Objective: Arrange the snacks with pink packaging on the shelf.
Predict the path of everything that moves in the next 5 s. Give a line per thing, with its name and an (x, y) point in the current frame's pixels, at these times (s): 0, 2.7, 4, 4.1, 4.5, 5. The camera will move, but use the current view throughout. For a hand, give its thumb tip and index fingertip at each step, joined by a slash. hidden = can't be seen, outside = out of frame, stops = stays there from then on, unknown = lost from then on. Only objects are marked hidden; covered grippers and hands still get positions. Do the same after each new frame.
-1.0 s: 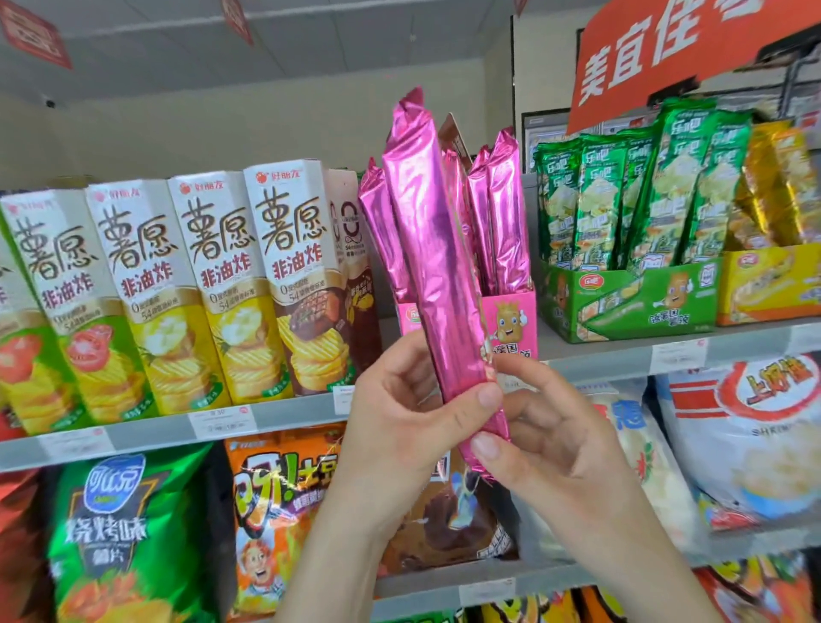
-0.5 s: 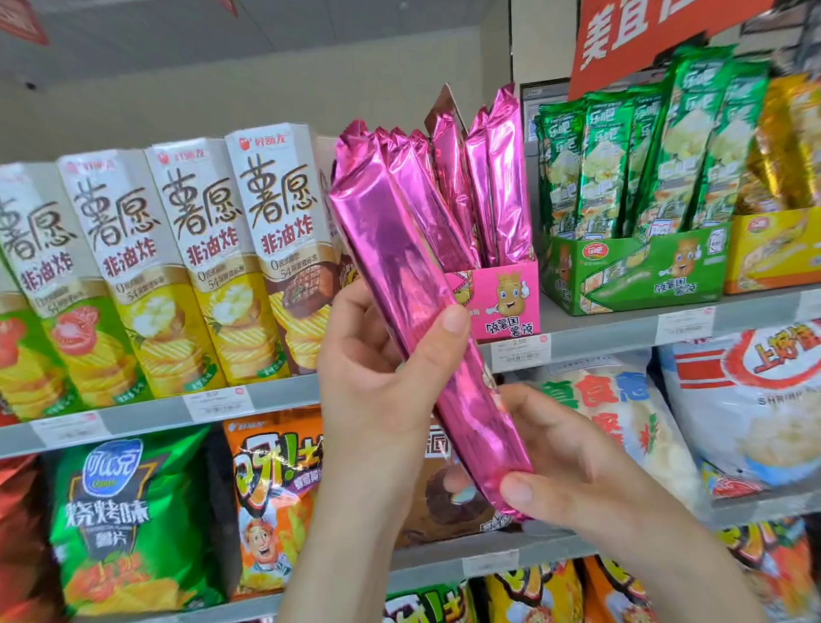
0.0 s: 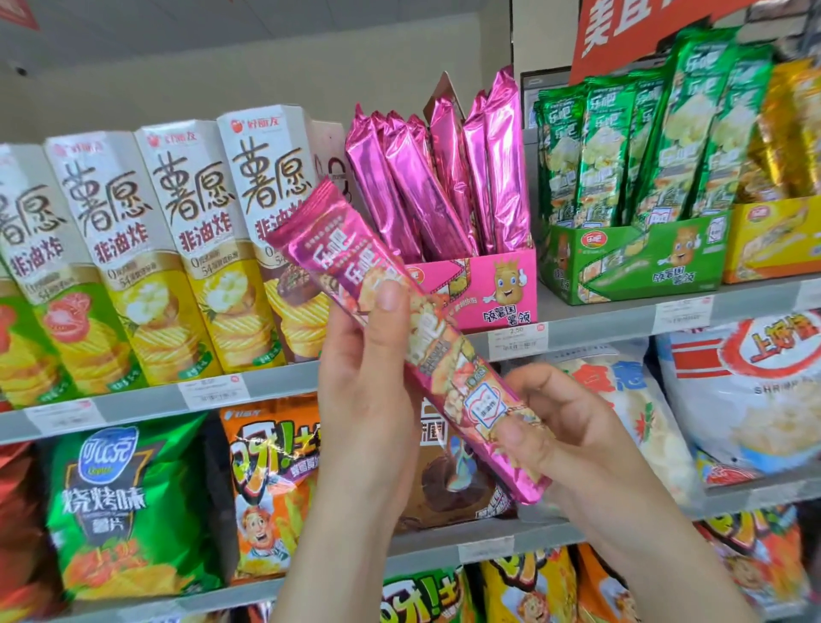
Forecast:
long shiny pink snack pack: (410, 340) (467, 337) outside (445, 6) (438, 137) (430, 200)
long shiny pink snack pack: (384, 203) (384, 203) (384, 203) (384, 203) (384, 203) (383, 160)
left hand: (396, 283)/(407, 268) (428, 291)/(431, 297) (416, 120)/(405, 130) (412, 116)/(422, 132) (410, 151)/(437, 103) (381, 118)/(395, 84)
right hand: (512, 438)/(493, 396) (521, 415)/(523, 375) outside (437, 14)/outside (416, 128)/(435, 9) (416, 140)/(404, 109)

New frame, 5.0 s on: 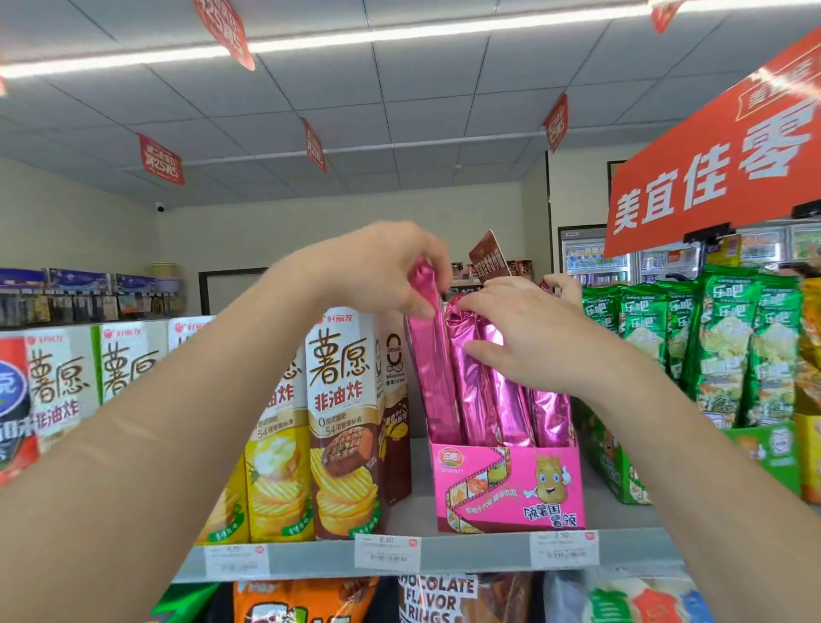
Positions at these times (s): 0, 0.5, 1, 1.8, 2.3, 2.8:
long shiny pink snack pack: (473, 392) (467, 386) (467, 386) (467, 386) (428, 404) (464, 371)
long shiny pink snack pack: (434, 366) (390, 338) (443, 436) (479, 435) (352, 384) (426, 307)
left hand: (435, 317)/(449, 292) (343, 249)/(334, 164) (426, 354)/(404, 295) (404, 264)/(402, 251) (358, 284)/(344, 211) (432, 244)/(415, 180)
right hand: (463, 332)/(454, 303) (481, 360)/(469, 291) (469, 557)/(480, 448) (494, 472)/(480, 419) (396, 367)/(396, 303) (463, 343)/(480, 302)

